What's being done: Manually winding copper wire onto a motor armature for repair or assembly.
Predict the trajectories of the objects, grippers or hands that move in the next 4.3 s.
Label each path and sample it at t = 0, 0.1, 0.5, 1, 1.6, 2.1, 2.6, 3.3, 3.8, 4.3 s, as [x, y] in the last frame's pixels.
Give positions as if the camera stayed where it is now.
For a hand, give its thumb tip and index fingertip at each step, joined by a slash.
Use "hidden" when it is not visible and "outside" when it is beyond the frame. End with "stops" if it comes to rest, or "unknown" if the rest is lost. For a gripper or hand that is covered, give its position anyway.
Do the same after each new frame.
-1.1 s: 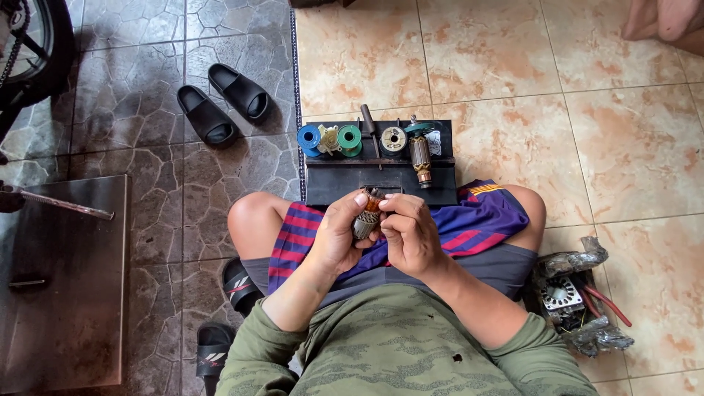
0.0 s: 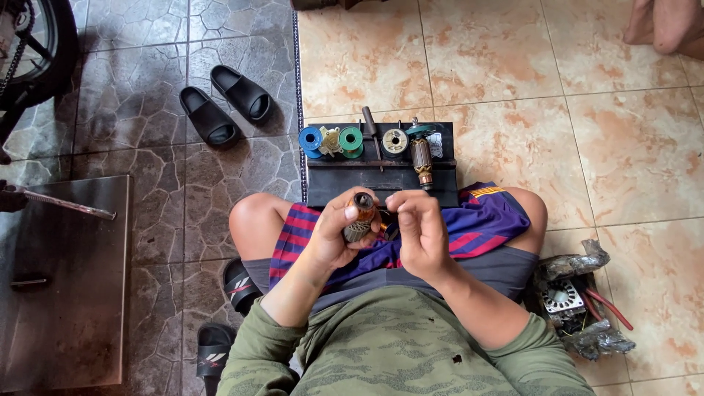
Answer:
motor armature with copper commutator: [360, 219] [358, 220] [361, 215] [362, 227] [360, 228] [362, 234] [363, 233] [365, 228] [368, 222] [370, 223]
left hand: [351, 208]/[372, 201] [350, 214]/[368, 202] [367, 223]/[375, 208] [361, 245]/[377, 222] [353, 237]/[372, 215] [358, 244]/[376, 225] [351, 222]/[381, 223] [349, 201]/[384, 222] [356, 196]/[387, 214] [360, 197]/[389, 215]
right hand: [405, 211]/[399, 212] [404, 208]/[396, 210] [380, 221]/[381, 218] [383, 237]/[385, 234] [379, 236]/[386, 227] [384, 226]/[374, 230] [385, 223]/[385, 214] [382, 220]/[382, 216] [390, 211]/[386, 209] [391, 211]/[388, 210]

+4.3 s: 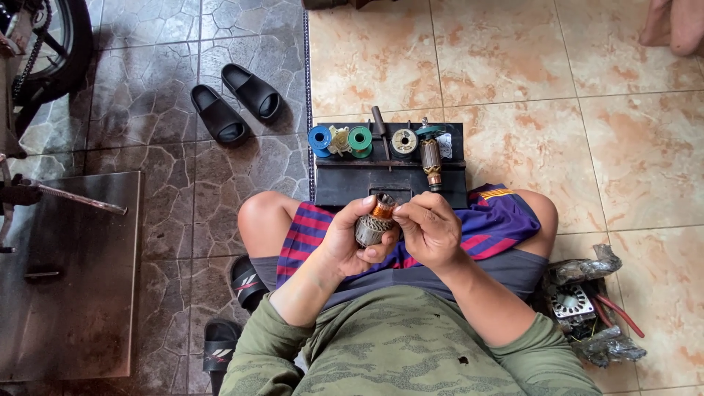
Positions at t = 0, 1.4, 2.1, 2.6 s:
left hand: [365, 196]/[394, 214] [407, 228]/[384, 211] [405, 229]/[391, 206] [370, 195]/[374, 192]
right hand: [396, 210]/[393, 209] [408, 207]/[381, 202] [402, 208]/[389, 205] [410, 234]/[408, 240]

